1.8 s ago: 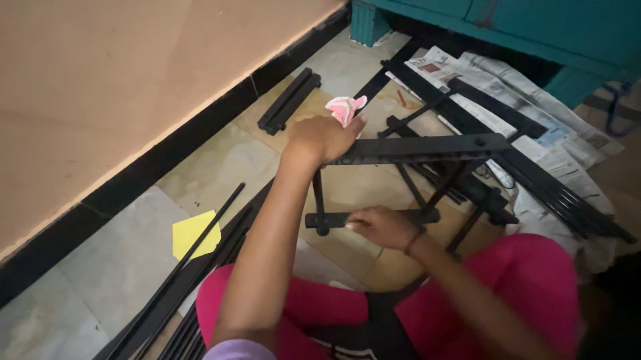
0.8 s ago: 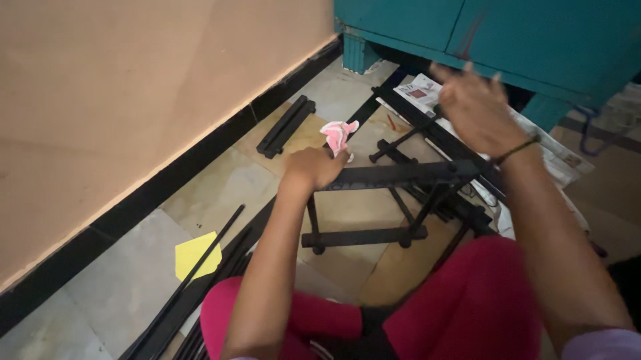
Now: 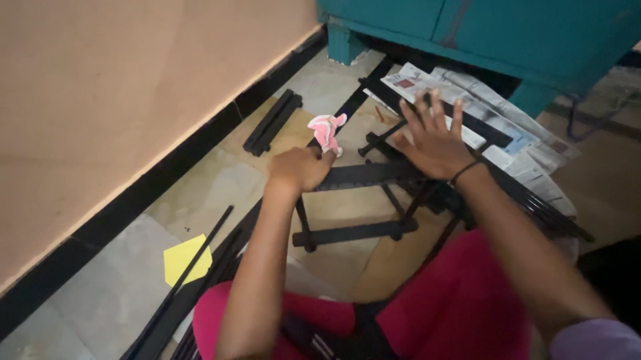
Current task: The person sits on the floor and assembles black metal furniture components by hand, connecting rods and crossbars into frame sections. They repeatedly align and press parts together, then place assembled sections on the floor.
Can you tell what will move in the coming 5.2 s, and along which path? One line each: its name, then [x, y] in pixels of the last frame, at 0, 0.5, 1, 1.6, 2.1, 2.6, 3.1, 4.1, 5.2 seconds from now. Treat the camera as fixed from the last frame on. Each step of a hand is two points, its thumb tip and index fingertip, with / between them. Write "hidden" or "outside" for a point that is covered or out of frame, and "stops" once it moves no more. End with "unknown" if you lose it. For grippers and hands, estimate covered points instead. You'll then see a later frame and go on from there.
black metal side frame: [361, 203] [360, 204] [361, 205] [353, 202] [351, 191] [332, 200] [330, 201] [309, 197] [292, 184]
black metal side frame: [441, 145] [441, 145] [441, 145] [441, 145] [441, 145] [441, 145] [441, 145] [439, 143] [424, 124]
left hand: [334, 151]/[320, 160] [338, 153]/[322, 162] [338, 151]/[323, 155] [299, 142]/[291, 126] [306, 223]/[299, 216] [293, 231]/[286, 223] [292, 232]/[293, 233] [284, 230]/[284, 228] [274, 226]/[272, 222]
right hand: [394, 136]/[404, 100] [393, 144]/[407, 106] [386, 137]/[400, 102] [407, 206]/[409, 196] [394, 208]/[408, 188] [382, 209]/[381, 201] [383, 208]/[383, 200] [473, 156]/[464, 162] [464, 170]/[443, 180]

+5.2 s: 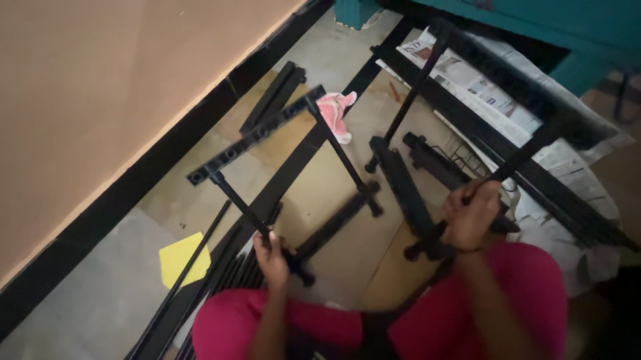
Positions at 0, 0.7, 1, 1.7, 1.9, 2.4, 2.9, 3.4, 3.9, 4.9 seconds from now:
black metal side frame: [292, 185] [291, 175] [285, 175] [167, 131] [138, 140] [150, 133] [167, 131] [245, 162] [271, 170] [241, 103]
black metal side frame: [456, 135] [402, 168] stops
left hand: [273, 234]/[271, 228] [282, 237]/[281, 231] [273, 232]/[279, 238] [162, 183]/[180, 199] [140, 189]/[159, 201] [155, 178]/[164, 188] [174, 196]/[139, 198] [238, 190]/[216, 187] [267, 210]/[266, 198] [217, 144]/[222, 147]
right hand: [499, 186]/[471, 193] [407, 222]/[403, 219] [411, 226]/[401, 225] [413, 220]/[406, 226] [415, 222]/[410, 224] [417, 226]/[413, 223] [414, 223]/[407, 226] [413, 231]/[405, 233] [413, 225]/[401, 229] [410, 223]/[404, 223]

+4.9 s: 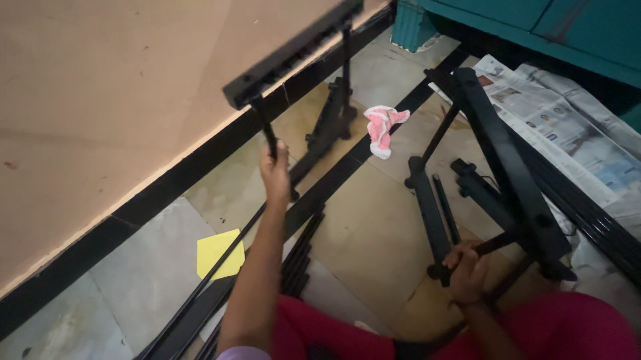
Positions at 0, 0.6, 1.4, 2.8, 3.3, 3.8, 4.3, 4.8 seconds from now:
black metal side frame: [306, 105] [317, 121] [327, 121] [330, 136] stops
long black metal rod: hidden hidden hidden hidden hidden [215, 324] [203, 309] [229, 311]
left hand: [281, 143]/[284, 146] [287, 147]/[292, 157] [306, 158]/[300, 162] [293, 256]/[286, 248] [292, 251]/[292, 243] [293, 240]/[300, 216] [330, 241]/[336, 226] [338, 242]/[334, 227]
right hand: [472, 249]/[462, 248] [469, 252]/[461, 255] [468, 252]/[459, 251] [449, 257]/[457, 251] [446, 257]/[451, 241] [452, 255]/[457, 240] [460, 261]/[459, 246] [454, 269]/[453, 252]

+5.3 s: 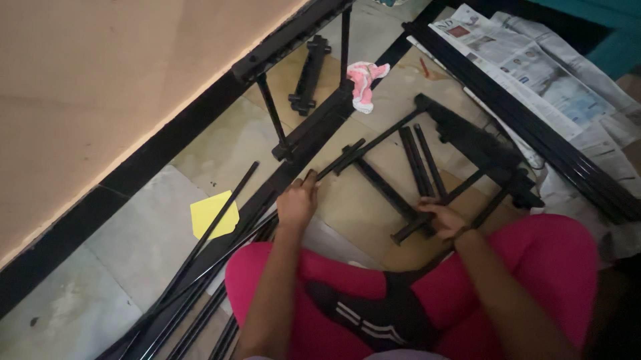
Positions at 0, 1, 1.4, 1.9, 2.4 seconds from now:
long black metal rod: [232, 250] [182, 230] [227, 110] [336, 104] [302, 99]
left hand: [318, 185]/[313, 171] [326, 202]/[324, 191] [347, 192]/[343, 193] [370, 178]/[366, 158] [343, 177]/[337, 171]
right hand: [419, 206]/[416, 198] [387, 210]/[394, 185] [356, 213]/[356, 205] [360, 212]/[355, 200] [427, 184]/[437, 179]

